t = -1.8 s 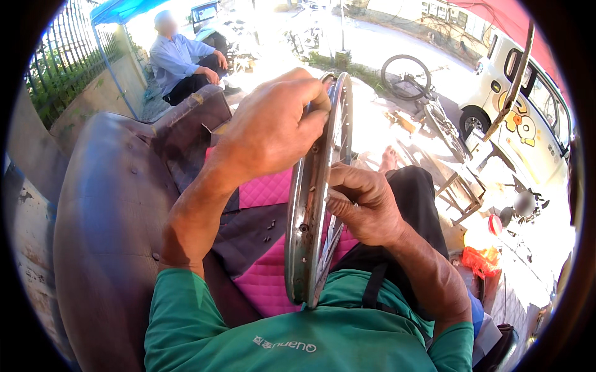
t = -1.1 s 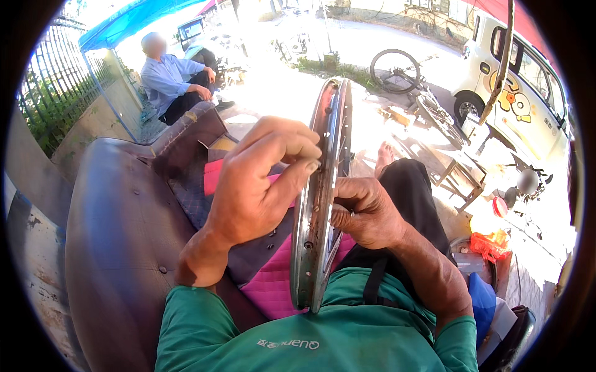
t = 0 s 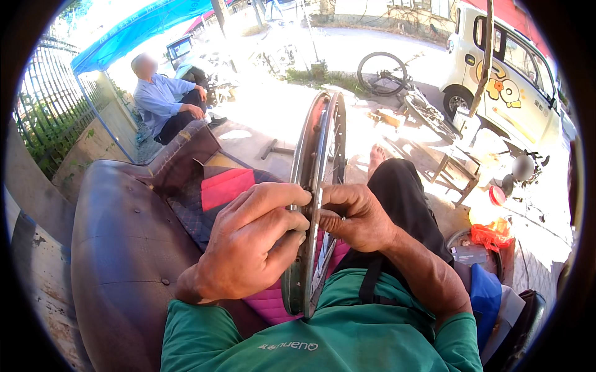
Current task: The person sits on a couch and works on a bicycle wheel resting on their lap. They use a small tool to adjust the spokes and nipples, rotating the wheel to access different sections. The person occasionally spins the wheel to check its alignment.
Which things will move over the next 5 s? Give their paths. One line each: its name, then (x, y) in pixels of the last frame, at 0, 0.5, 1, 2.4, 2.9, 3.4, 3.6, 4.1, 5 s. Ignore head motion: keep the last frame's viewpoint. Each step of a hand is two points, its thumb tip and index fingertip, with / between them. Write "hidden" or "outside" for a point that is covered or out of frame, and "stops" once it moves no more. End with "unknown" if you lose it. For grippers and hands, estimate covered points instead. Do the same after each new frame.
metal spoked bicycle wheel: (317, 203) (330, 200) (343, 201) (309, 200) (297, 196) (298, 195) (299, 195) (297, 194) (294, 197)
thin metal spoke: hidden hidden hidden (318, 214) (304, 202) (306, 200) (308, 200) (306, 198) (312, 202)
left hand: (295, 233)/(300, 225) (302, 234)/(306, 226) (296, 230)/(296, 224) (279, 203)/(277, 195) (262, 194)/(261, 183) (264, 193)/(263, 182) (263, 193)/(264, 183) (263, 192)/(264, 182) (268, 196)/(268, 187)
right hand: (310, 220)/(310, 223) (310, 236)/(315, 231) (310, 234)/(330, 228) (294, 219)/(303, 218) (280, 205)/(275, 202) (282, 203)/(279, 201) (284, 205)/(281, 204) stops

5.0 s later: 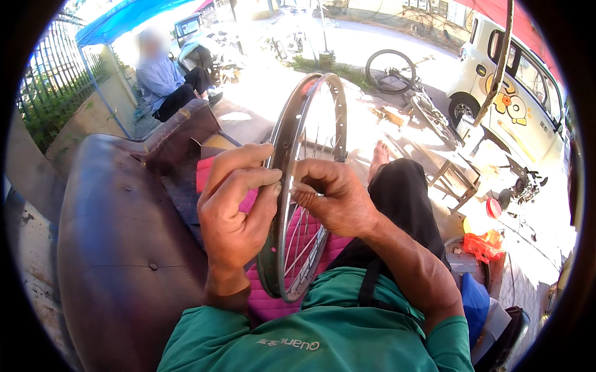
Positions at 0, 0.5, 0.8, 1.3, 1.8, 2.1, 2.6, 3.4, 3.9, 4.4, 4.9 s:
left hand: (274, 184)/(275, 175) (277, 189)/(280, 179) (277, 188)/(279, 177) (273, 184)/(274, 175) (273, 184)/(274, 175) (268, 182)/(270, 172) (266, 183)/(269, 174) (267, 180)/(271, 170) (267, 182)/(273, 172) (269, 178)/(278, 169) (270, 173)/(280, 163)
right hand: (288, 195)/(287, 195) (297, 197)/(287, 192) (297, 197)/(290, 191) (296, 197)/(284, 187) (294, 196)/(288, 192) (291, 195)/(284, 190) (287, 192)/(272, 185) (286, 189)/(275, 187) (285, 193)/(273, 191) (289, 190)/(289, 185) (291, 189)/(289, 180)

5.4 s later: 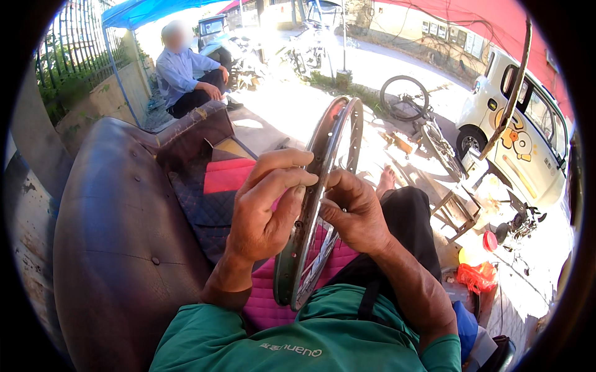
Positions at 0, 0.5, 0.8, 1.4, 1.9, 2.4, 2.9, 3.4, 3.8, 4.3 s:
metal spoked bicycle wheel: (319, 203) (339, 199) (344, 200) (329, 200) (317, 201) (319, 202) (317, 201) (318, 203) (319, 202) (324, 203)
thin metal spoke: (344, 209) hidden hidden hidden (348, 214) (351, 216) (352, 215) (349, 215) (355, 223) (388, 190)
left hand: (298, 186)/(310, 177) (285, 190)/(297, 183) (294, 193)/(301, 186) (297, 194)/(310, 186) (299, 190)/(311, 183) (299, 194)/(312, 186) (302, 193)/(313, 184) (301, 193)/(312, 184) (299, 191)/(312, 182) (292, 190)/(305, 182)
right hand: (314, 205)/(314, 195) (302, 205)/(304, 199) (310, 201)/(309, 193) (313, 212)/(313, 201) (318, 204)/(319, 194) (317, 206)/(318, 198) (319, 206)/(320, 196) (318, 205)/(319, 196) (326, 204)/(324, 191) (361, 182)/(354, 175)

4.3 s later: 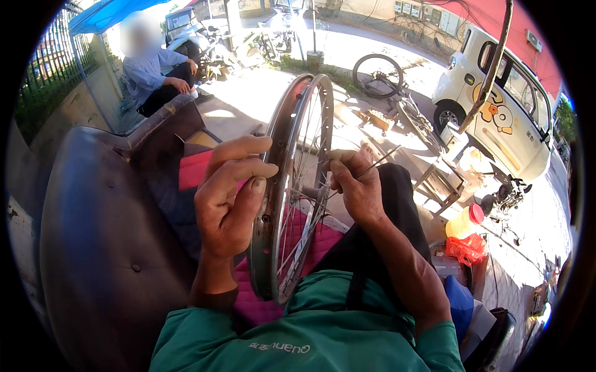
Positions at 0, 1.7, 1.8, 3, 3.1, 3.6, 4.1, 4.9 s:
metal spoked bicycle wheel: (294, 191) (326, 197) (327, 197) (333, 199) (334, 200) (332, 200) (337, 198) (346, 203)
left hand: (258, 181)/(272, 170) (295, 229)/(311, 217) (296, 231)/(312, 219) (319, 246)/(333, 235) (321, 244)/(336, 234) (325, 242)/(340, 232) (328, 245)/(342, 237) (327, 252)/(339, 244)
right hand: (336, 163)/(328, 157) (334, 198)/(332, 193) (334, 199)/(332, 193) (355, 189)/(350, 185) (356, 189)/(351, 186) (355, 192)/(350, 190) (350, 194)/(345, 194) (337, 192)/(335, 190)

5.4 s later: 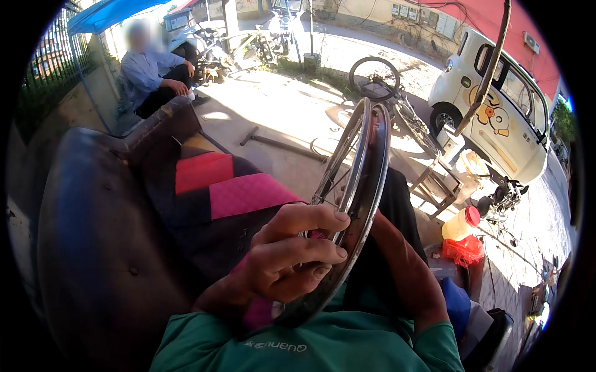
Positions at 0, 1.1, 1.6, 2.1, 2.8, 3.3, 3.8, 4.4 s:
metal spoked bicycle wheel: (345, 212) (331, 209) (334, 211) (318, 209) (331, 211) stops
left hand: (326, 266)/(334, 256) (313, 258)/(327, 247) (315, 260)/(333, 253) (307, 266)/(314, 255) (314, 263)/(329, 255) (314, 264)/(328, 257) (318, 269)/(332, 260) (319, 267)/(334, 260)
right hand: (332, 197)/(333, 192) (339, 186)/(345, 178) (337, 187)/(342, 175) (330, 191)/(340, 176) (337, 196)/(353, 174) (336, 198)/(351, 175) (336, 201)/(352, 174) (337, 202)/(349, 181)

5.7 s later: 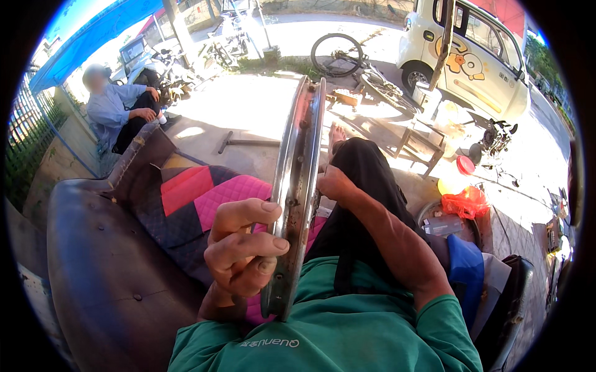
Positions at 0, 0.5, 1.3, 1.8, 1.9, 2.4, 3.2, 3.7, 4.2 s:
metal spoked bicycle wheel: (295, 197) (293, 197) (292, 197) (300, 200) (303, 201) (283, 194) (253, 202) (273, 211) (268, 217)
left hand: (271, 257)/(280, 246) (268, 257)/(275, 245) (267, 252)/(274, 240) (273, 259)/(282, 248) (274, 258)/(285, 248) (272, 255)/(270, 240) (285, 110)/(281, 114) (302, 122)/(300, 122) (290, 126)/(294, 124)
right hand: (309, 184)/(311, 174) (306, 187)/(308, 174) (312, 176)/(311, 181) (308, 176)/(312, 181) (308, 177)/(311, 182) (301, 185)/(301, 184) (300, 195)/(297, 192) (303, 175)/(300, 179) (303, 177)/(301, 180)

